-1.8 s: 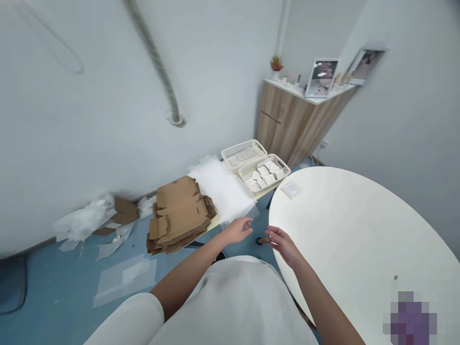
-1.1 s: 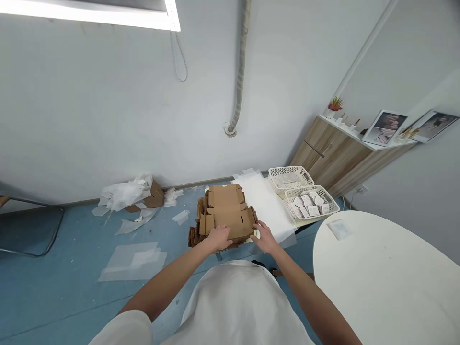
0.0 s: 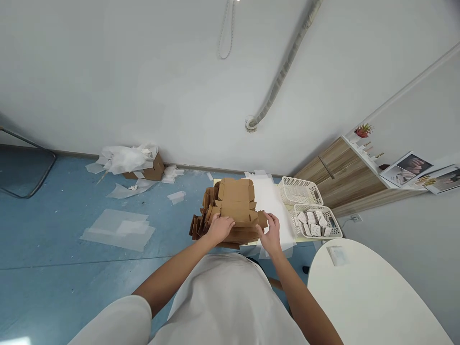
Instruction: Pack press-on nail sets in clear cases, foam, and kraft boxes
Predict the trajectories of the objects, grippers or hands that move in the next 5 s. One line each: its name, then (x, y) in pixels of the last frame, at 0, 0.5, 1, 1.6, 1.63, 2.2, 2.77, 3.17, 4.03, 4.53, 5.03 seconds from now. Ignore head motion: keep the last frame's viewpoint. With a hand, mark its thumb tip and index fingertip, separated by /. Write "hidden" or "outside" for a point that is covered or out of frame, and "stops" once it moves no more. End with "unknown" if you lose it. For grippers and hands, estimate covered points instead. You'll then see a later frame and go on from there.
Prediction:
kraft cardboard mailer box: (236, 208) (249, 210) (259, 220) (350, 278) (356, 284) outside outside outside outside stops
left hand: (234, 223)/(233, 228) (240, 230)/(243, 233) (255, 249)/(261, 253) (310, 278)/(297, 245) (315, 282)/(302, 249) (350, 327)/(352, 319) (349, 313)/(344, 317) (339, 309)/(337, 300) (333, 343)/(345, 343) (337, 341)/(358, 335) (337, 338)/(368, 338)
right hand: (259, 225)/(264, 213) (277, 225)/(274, 222) (280, 246)/(282, 236) (380, 340)/(382, 330) outside/(388, 339) outside outside outside outside outside unknown

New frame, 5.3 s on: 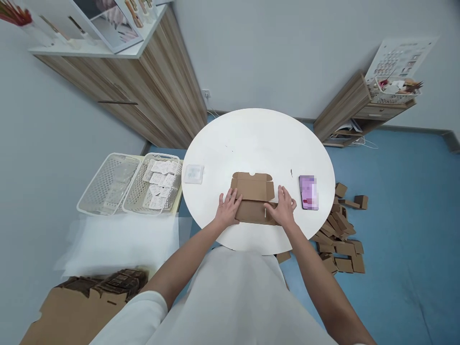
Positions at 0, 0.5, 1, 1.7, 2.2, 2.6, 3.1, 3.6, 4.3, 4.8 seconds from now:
kraft cardboard mailer box: (254, 199) (246, 203) (238, 212) (237, 216) (237, 214) (237, 211) (244, 210) (243, 209) (243, 205) (260, 197)
left hand: (237, 223)/(242, 197) (228, 226)/(218, 200) (214, 222)/(214, 214) (218, 227)/(219, 221) (223, 230)/(217, 214) (227, 240)/(224, 209) (233, 237)/(229, 207) (234, 238)/(228, 207) (227, 229)/(221, 216) (241, 214)/(237, 207)
right hand: (266, 205)/(275, 188) (257, 228)/(256, 204) (247, 239)/(247, 213) (245, 247)/(247, 215) (246, 244)/(247, 214) (245, 240)/(251, 215) (262, 229)/(267, 221) (258, 226)/(259, 222) (262, 225)/(260, 222) (284, 215)/(272, 213)

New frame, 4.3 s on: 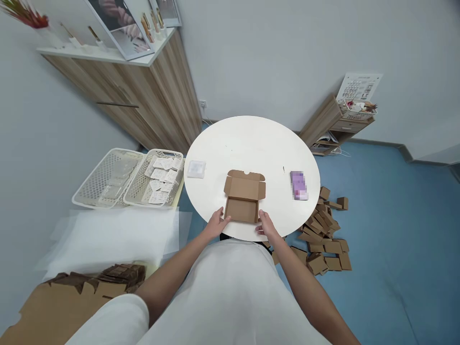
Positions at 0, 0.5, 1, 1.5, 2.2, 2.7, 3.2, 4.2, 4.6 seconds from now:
kraft cardboard mailer box: (244, 197) (259, 189) (259, 186) stops
foam-wrapped clear nail case: (196, 170) (196, 170) (196, 170) (196, 170) (196, 170) (203, 175) (209, 197) (263, 199) (256, 200)
left hand: (230, 218)/(223, 208) (243, 203)/(238, 200) (239, 205)/(237, 204) (220, 205)/(224, 209) (197, 177)/(184, 171) (196, 180)/(195, 179) (205, 197)/(206, 196) (258, 206)/(257, 195) (253, 210)/(252, 195)
right hand: (262, 212)/(259, 214) (281, 204)/(270, 204) (279, 208)/(274, 206) (259, 210)/(257, 209) (205, 177)/(213, 172) (205, 179)/(208, 175) (213, 202)/(215, 196) (271, 202)/(273, 195) (263, 208)/(263, 195)

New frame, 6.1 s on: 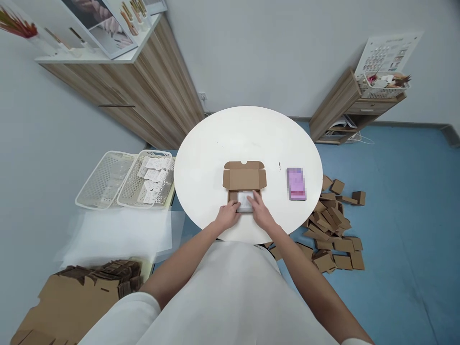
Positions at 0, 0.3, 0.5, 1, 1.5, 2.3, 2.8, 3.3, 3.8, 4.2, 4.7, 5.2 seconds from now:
kraft cardboard mailer box: (244, 186) (244, 186) (245, 185) (245, 188) (246, 191) (244, 199) (241, 200) (240, 197) (230, 199) (226, 203) stops
left hand: (239, 213)/(243, 204) (233, 196)/(228, 185) (224, 179)/(226, 178) (218, 181)/(229, 181) (213, 182)/(229, 182) (231, 200)/(229, 195) (229, 205)/(223, 198) (222, 208)/(221, 194) (217, 211)/(216, 192) (214, 201)/(216, 191) (212, 202)/(213, 188) (204, 198)/(209, 192)
right hand: (256, 205)/(250, 195) (274, 184)/(274, 180) (274, 175)/(267, 176) (264, 189)/(260, 178) (267, 197)/(261, 183) (264, 196)/(259, 198) (256, 203)/(259, 202) (248, 211)/(257, 201) (240, 212)/(251, 198) (243, 201)/(241, 210) (241, 202)/(238, 210) (239, 208)/(242, 199)

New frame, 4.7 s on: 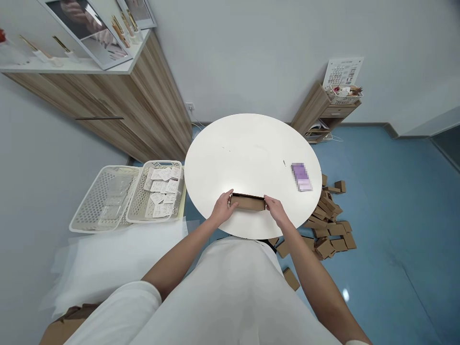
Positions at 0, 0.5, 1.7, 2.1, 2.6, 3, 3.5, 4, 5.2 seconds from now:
kraft cardboard mailer box: (248, 202) (245, 204) (249, 208) (258, 213) (260, 214) (268, 212) (324, 217) (375, 219) hidden
left hand: (236, 203)/(234, 190) (229, 199)/(230, 195) (235, 212)/(233, 205) (244, 216)/(245, 207) (245, 215)/(245, 205) (254, 210)/(252, 203) (315, 212)/(310, 205) (363, 221)/(354, 209) (229, 241)/(226, 231)
right hand: (266, 197)/(263, 205) (263, 204)/(261, 197) (265, 213)/(266, 205) (270, 223)/(275, 212) (270, 227)/(278, 213) (281, 226)/(281, 210) (337, 229)/(336, 221) (373, 236)/(388, 238) (253, 241)/(249, 232)

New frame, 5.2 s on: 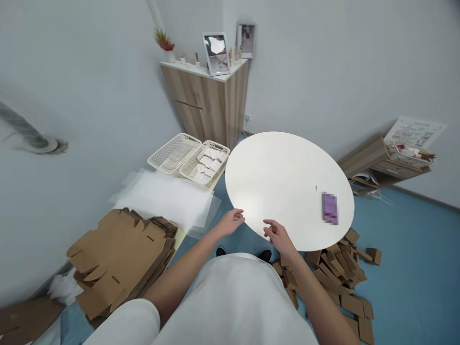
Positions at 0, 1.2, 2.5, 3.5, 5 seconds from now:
white card of press-on nails: hidden (195, 161) (199, 164) (198, 187) (287, 204)
left hand: (245, 219)/(244, 213) (196, 177)/(196, 176) (199, 168)/(199, 168) (196, 195)/(202, 193) (281, 209)/(283, 195)
right hand: (265, 228)/(263, 222) (210, 164)/(211, 164) (206, 169)/(205, 164) (206, 189)/(202, 191) (296, 208)/(294, 203)

